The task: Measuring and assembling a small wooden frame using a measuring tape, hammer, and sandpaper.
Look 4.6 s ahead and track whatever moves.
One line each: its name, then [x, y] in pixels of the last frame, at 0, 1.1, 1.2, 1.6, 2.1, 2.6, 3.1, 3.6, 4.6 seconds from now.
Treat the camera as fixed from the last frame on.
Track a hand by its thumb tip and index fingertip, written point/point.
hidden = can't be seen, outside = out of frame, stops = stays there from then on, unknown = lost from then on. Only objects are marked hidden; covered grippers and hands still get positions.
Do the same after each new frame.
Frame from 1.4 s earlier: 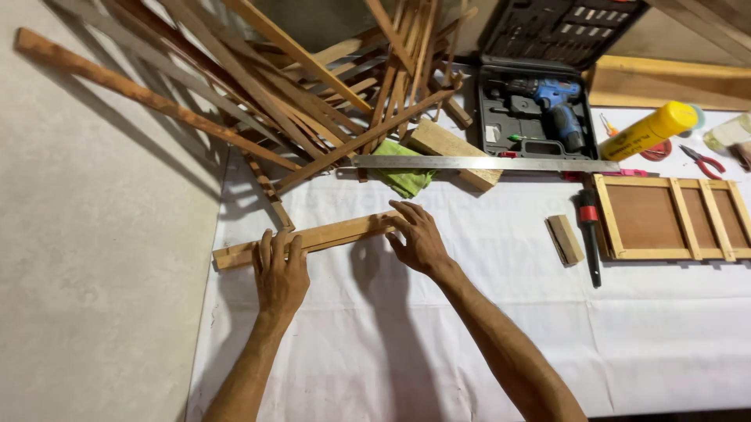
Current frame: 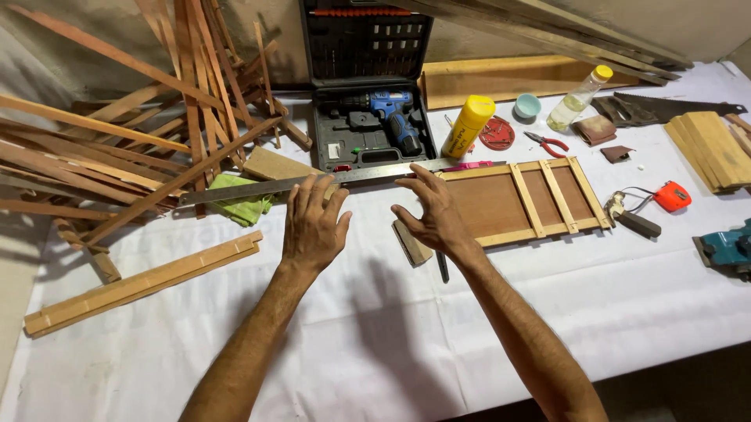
black brush with red collar: [440, 256] [428, 229] [426, 231] [430, 216] [576, 201] [571, 185] [570, 173] [568, 192] [566, 189]
left hand: [350, 213]/[344, 189] [436, 220]/[420, 214] [437, 221]/[420, 213] [446, 206]/[427, 198] [584, 194]/[563, 191] [524, 217]/[529, 197] [528, 217]/[528, 191] [540, 234]/[535, 172] [516, 228]/[502, 186]
right hand: [395, 206]/[401, 182] [466, 208]/[464, 194] [464, 209]/[462, 196] [497, 217]/[492, 191] [575, 206]/[579, 190] [565, 200]/[559, 200] [557, 186]/[550, 177] [563, 206]/[550, 200] [558, 198]/[556, 186]

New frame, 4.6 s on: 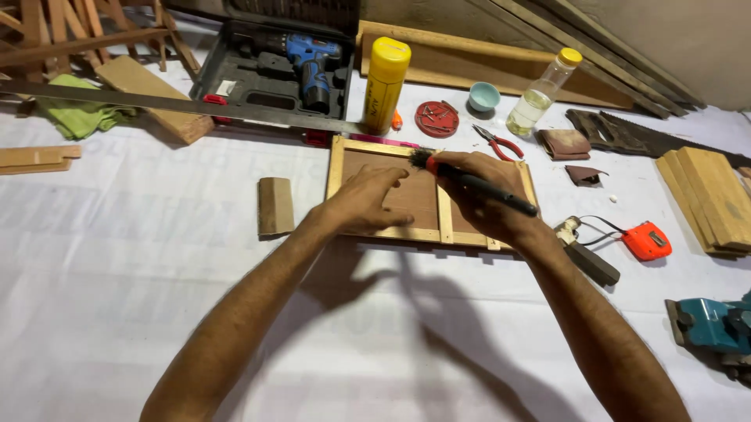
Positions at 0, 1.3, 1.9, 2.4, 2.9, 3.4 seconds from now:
black brush with red collar: [473, 182] [290, 238] [302, 202] stops
left hand: [405, 229]/[402, 171] [316, 195]/[319, 168] [411, 163]/[412, 142] [424, 136]/[418, 127] [421, 114]/[416, 108] [412, 113]/[411, 112]
right hand: [441, 180]/[439, 160] [349, 220]/[339, 196] [471, 210]/[468, 186] [482, 153]/[477, 141] [456, 121]/[455, 114] [447, 110]/[445, 104]

